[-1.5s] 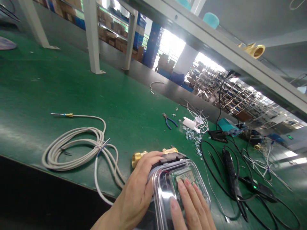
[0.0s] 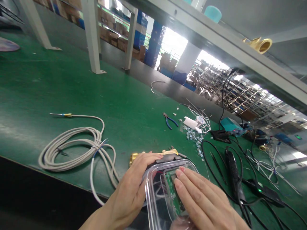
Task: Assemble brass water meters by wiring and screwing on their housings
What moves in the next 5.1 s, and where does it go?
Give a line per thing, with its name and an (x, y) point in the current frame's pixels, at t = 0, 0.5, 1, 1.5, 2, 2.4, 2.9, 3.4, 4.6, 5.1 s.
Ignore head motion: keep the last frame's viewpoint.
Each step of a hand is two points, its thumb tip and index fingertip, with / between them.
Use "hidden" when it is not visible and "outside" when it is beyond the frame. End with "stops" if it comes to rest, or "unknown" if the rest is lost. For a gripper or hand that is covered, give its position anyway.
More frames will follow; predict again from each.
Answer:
clear plastic meter cover: (172, 193) (169, 142) (176, 133) (175, 140) (176, 135) (175, 136) (170, 134) (167, 136) (167, 142) (167, 162)
brass water meter with black housing and cables: (159, 162) (166, 167) (169, 159) (167, 158) (168, 155) (169, 153) (166, 149) (165, 150) (163, 156) (158, 178)
left hand: (153, 173)/(163, 161) (156, 142)/(156, 132) (158, 177)/(167, 118) (154, 170)/(168, 132) (157, 166)/(169, 130) (157, 164)/(166, 132) (157, 153)/(162, 132) (154, 156)/(160, 137) (142, 177)/(144, 175) (163, 171)/(160, 177)
right hand: (190, 215)/(176, 188) (169, 154)/(171, 144) (181, 158)/(180, 128) (174, 155)/(175, 133) (179, 148)/(182, 130) (181, 170)/(189, 130) (177, 157)/(181, 135) (175, 156)/(177, 140) (175, 164)/(175, 148) (165, 218)/(161, 186)

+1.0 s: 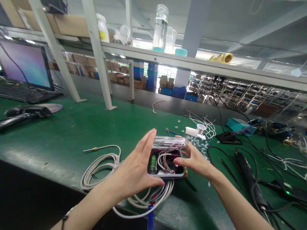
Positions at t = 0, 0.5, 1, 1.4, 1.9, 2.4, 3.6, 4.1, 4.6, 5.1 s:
clear plastic meter cover: (169, 142) (170, 148) (170, 144) (168, 145) (166, 145) (165, 147) (165, 151) (163, 166) (146, 222) (146, 198)
brass water meter with black housing and cables: (166, 164) (166, 165) (166, 161) (166, 160) (165, 157) (165, 159) (162, 163) (157, 180) (148, 191) (143, 185)
left hand: (161, 181)/(155, 132) (157, 177)/(158, 143) (160, 173)/(160, 141) (159, 171)/(160, 143) (158, 162)/(158, 144) (158, 166)/(158, 148) (144, 179)/(148, 180) (160, 173)/(162, 181) (146, 204)/(148, 192) (136, 176)/(138, 191)
right hand: (175, 161)/(175, 138) (171, 161)/(172, 143) (174, 154)/(176, 139) (179, 173)/(179, 138) (177, 164)/(175, 144) (176, 163)/(173, 149) (175, 169)/(172, 155) (164, 208)/(158, 184) (154, 173)/(149, 177) (147, 172)/(149, 186)

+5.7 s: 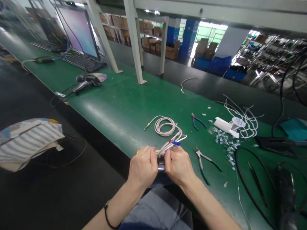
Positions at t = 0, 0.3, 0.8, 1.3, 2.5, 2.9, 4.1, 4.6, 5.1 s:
clear plastic meter cover: (161, 169) (168, 175) (168, 179) (168, 179) hidden hidden hidden hidden hidden
brass water meter with black housing and cables: (161, 159) (168, 159) (164, 161) (163, 162) (150, 159) (162, 150) (156, 147) (160, 149) (166, 155)
left hand: (153, 150)/(155, 161) (155, 148)/(157, 157) (159, 150)/(161, 160) (162, 159)/(162, 155) (142, 190)/(149, 178) (155, 157)/(158, 147) (154, 169)/(144, 148) (159, 167)/(151, 143) (165, 173)/(157, 147)
right hand: (167, 151)/(161, 158) (184, 147)/(170, 153) (172, 148)/(169, 155) (173, 145)/(171, 152) (185, 152)/(183, 150) (217, 162)/(221, 157) unknown

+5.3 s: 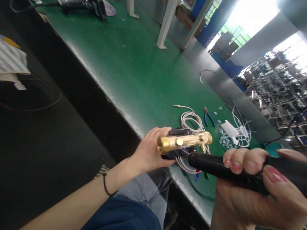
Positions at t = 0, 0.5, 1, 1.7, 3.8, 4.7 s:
black electric screwdriver: (249, 171) (240, 167) (231, 162) (236, 164) (236, 167) (234, 155)
left hand: (174, 160)/(173, 130) (174, 161)/(172, 130) (173, 162)/(173, 131) (163, 172)/(170, 168) (177, 161)/(179, 158) (177, 160)/(179, 159)
right hand: (267, 174)/(288, 156) (257, 171)/(275, 152) (243, 160)/(259, 151) (249, 160)/(264, 151) (242, 162)/(244, 173) (236, 145)/(251, 143)

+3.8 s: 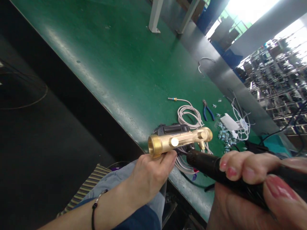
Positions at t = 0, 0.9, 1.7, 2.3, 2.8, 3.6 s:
black electric screwdriver: (249, 179) (247, 163) outside outside (258, 177) (249, 178)
left hand: (174, 161)/(176, 157) (173, 160)/(175, 158) (179, 165)/(183, 163) (178, 159)/(182, 155) (174, 156)/(179, 149) (161, 98)/(155, 97)
right hand: (257, 171)/(259, 186) (247, 148)/(268, 145) (299, 172)/outside outside (257, 163)/(252, 164) (222, 160)/(221, 156)

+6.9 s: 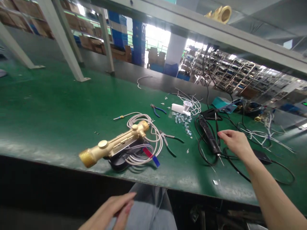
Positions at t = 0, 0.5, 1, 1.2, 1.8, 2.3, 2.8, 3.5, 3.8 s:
brass water meter with black housing and cables: (120, 144) (120, 144) (122, 144) (124, 145) (123, 146) (121, 146) (128, 144) stops
black tweezers: (217, 130) (148, 180) (141, 167) (135, 166) (132, 165) (130, 168) (130, 168) (130, 166) (132, 165)
right hand: (217, 135)/(218, 136) (161, 194)/(157, 192) (147, 175)/(142, 168) (147, 176)/(139, 171) (145, 179)/(136, 172) (134, 191)/(133, 171) (134, 192)/(134, 171) (136, 190)/(133, 168) (140, 188)/(135, 168)

